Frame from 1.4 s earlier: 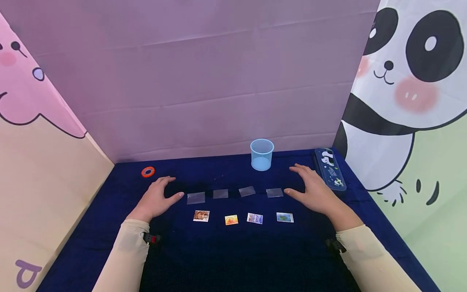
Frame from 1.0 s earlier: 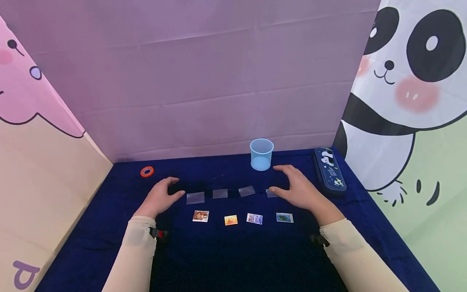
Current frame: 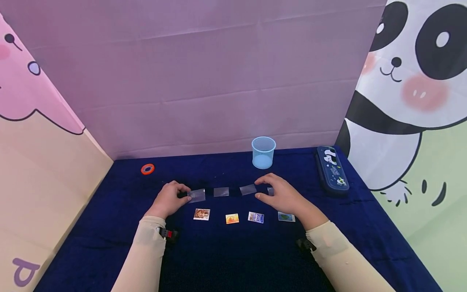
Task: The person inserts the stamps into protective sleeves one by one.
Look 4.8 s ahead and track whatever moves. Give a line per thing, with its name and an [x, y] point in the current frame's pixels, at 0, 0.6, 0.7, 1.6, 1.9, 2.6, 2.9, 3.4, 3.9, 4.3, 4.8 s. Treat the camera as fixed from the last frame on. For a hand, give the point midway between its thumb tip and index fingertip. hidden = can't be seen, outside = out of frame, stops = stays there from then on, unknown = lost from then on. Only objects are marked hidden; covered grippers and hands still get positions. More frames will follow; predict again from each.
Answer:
clear plastic sleeve: [196, 195] [187, 188] [186, 186] [173, 177] [170, 178] [168, 177] [171, 175] [180, 170] [197, 169] [206, 175] [209, 177]
brown picture stamp: [202, 214] [202, 214] [202, 214] [202, 214] [202, 214] [204, 212] [208, 203] [222, 183] [233, 171] [231, 168] [229, 168]
left hand: [201, 194] [191, 189] [190, 187] [179, 177] [175, 176] [175, 175] [177, 174] [187, 170] [202, 170] [209, 174] [213, 176]
right hand: [263, 187] [251, 194] [248, 196] [219, 207] [216, 210] [219, 208] [223, 203] [236, 183] [247, 172] [246, 170] [244, 169]

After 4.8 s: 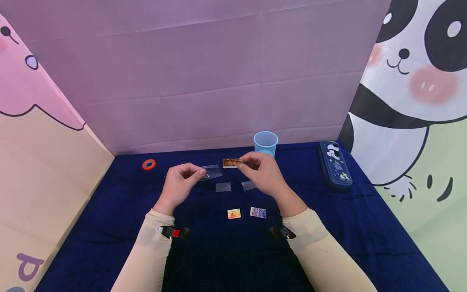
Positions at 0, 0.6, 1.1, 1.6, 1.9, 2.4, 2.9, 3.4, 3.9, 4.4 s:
clear plastic sleeve: [212, 172] [213, 173] [213, 173] [215, 174] [217, 173] [219, 173] [219, 172] [220, 172] stops
brown picture stamp: [231, 163] [228, 165] [228, 170] [227, 171] stops

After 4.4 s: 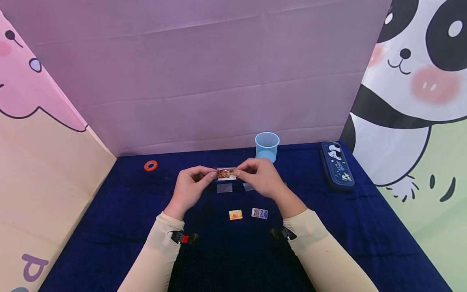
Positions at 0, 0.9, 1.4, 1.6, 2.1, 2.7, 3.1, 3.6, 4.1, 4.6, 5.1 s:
clear plastic sleeve: [225, 174] [228, 175] [228, 175] [228, 176] [229, 177] [225, 174] [208, 171] [202, 175] [199, 183] [199, 187] [200, 188]
brown picture stamp: [227, 174] [227, 174] [227, 175] [228, 175] [229, 176] [223, 173] [208, 169] [201, 175] [199, 183] [198, 188] [199, 188]
left hand: [226, 172] [227, 173] [227, 174] [227, 174] [227, 174] [224, 172] [211, 170] [205, 174] [203, 180] [202, 184] [201, 185]
right hand: [244, 171] [245, 172] [245, 172] [245, 173] [246, 173] [246, 171] [246, 177] [249, 188] [248, 198] [248, 205] [248, 209]

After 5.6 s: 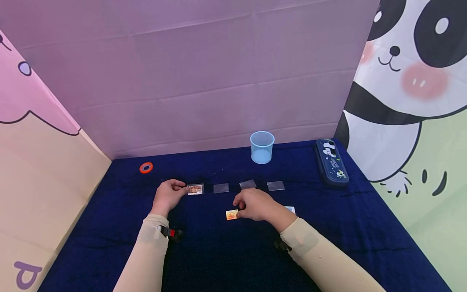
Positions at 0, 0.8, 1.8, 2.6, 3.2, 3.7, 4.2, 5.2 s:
orange and yellow stamp: [232, 215] [234, 213] [252, 173] [263, 163] stops
clear plastic sleeve: [221, 188] [221, 188] [221, 188] [221, 188] [221, 188] [221, 188] [219, 189] [216, 166]
left hand: [197, 186] [196, 183] [215, 176] [226, 181] [228, 184] [228, 186] [225, 185] [223, 165]
right hand: [244, 209] [247, 211] [264, 172] [274, 161] stops

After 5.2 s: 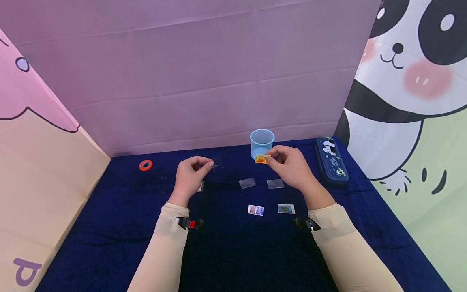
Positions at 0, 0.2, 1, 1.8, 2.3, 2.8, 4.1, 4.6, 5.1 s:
orange and yellow stamp: [263, 159] [260, 160] [249, 164] [245, 168] [244, 170] stops
clear plastic sleeve: [215, 164] [217, 162] [228, 167] [231, 170] stops
left hand: [222, 163] [223, 162] [232, 168] [234, 170] stops
right hand: [273, 158] [272, 158] [262, 163] [258, 167] stops

